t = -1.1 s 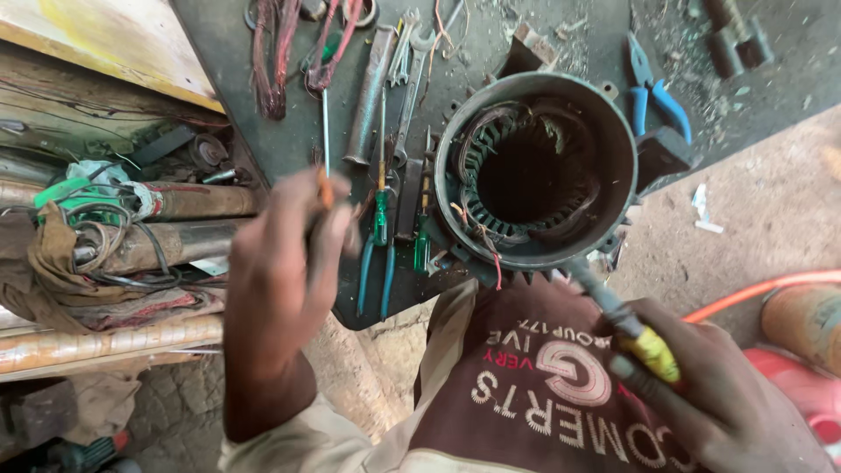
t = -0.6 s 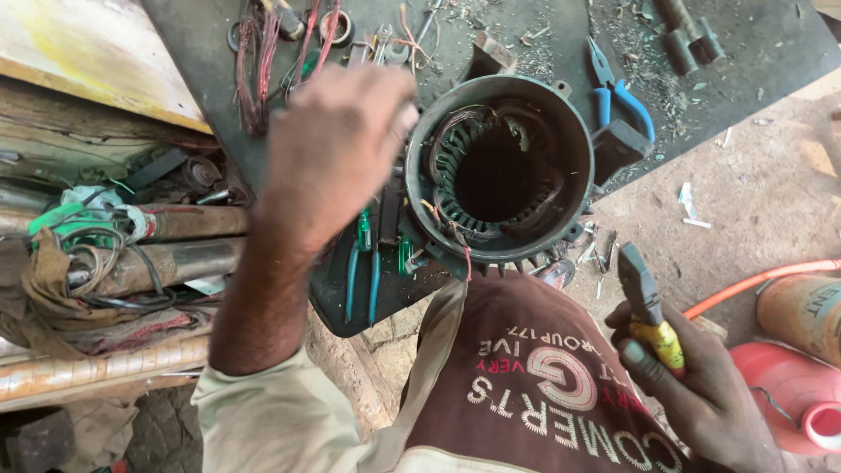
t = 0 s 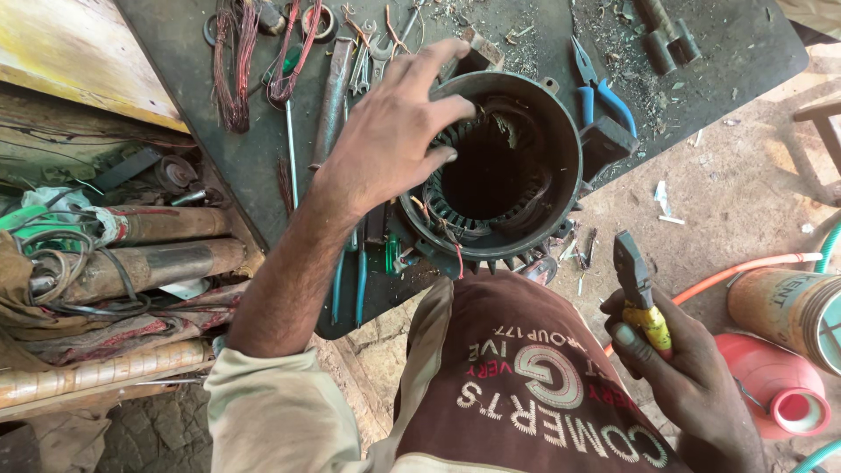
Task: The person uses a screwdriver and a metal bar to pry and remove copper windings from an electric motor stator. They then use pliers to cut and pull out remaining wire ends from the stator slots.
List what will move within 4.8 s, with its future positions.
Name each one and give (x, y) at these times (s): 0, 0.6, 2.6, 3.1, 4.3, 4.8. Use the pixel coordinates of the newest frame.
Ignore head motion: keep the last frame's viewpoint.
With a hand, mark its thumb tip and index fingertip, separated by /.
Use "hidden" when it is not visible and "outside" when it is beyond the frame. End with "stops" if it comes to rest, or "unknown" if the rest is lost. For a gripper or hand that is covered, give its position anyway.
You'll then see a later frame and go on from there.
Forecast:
yellow-handled combination pliers: (640, 297) (640, 296) (641, 296) (636, 299) (623, 295) (621, 294)
left hand: (453, 157)/(464, 117) (461, 117)/(457, 115) (508, 120)/(479, 128) (467, 86)/(449, 81) (476, 81)/(455, 92) (449, 47)/(446, 43)
right hand: (615, 332)/(608, 312) (612, 326)/(607, 312) (615, 326)/(611, 306) (610, 327)/(604, 309) (601, 326)/(598, 309) (599, 322)/(599, 305)

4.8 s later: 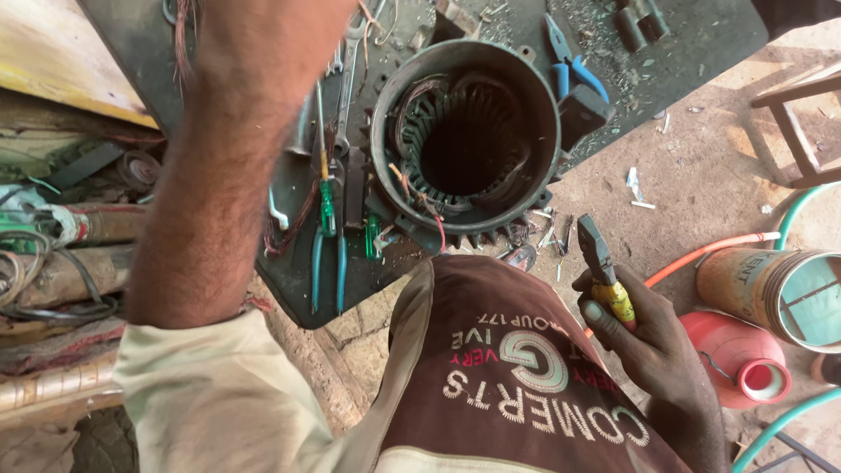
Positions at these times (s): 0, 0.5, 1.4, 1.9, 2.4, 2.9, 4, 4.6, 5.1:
yellow-handled combination pliers: (605, 276) (608, 272) (606, 275) (601, 273) (632, 185) (645, 87) (644, 61) stops
blue-handled needle-nose pliers: (568, 62) (568, 62) (568, 62) (568, 62) (568, 62) (568, 62) (830, 63) (593, 168) (472, 150)
left hand: (416, 32)/(412, 28) (404, 91)/(406, 90) (435, 43)/(437, 24) (435, 53)/(443, 48) (430, 81)/(432, 45) (449, 125)/(437, 60) (434, 82)/(431, 58) (443, 69)/(448, 43) (435, 86)/(445, 56)
right hand: (584, 306)/(584, 289) (585, 305)/(583, 287) (584, 305)/(582, 288) (582, 307)/(581, 285) (644, 241)/(639, 199) (629, 121)/(662, 77) outside/(815, 58) (632, 145)/(680, 155) (542, 142)/(602, 133)

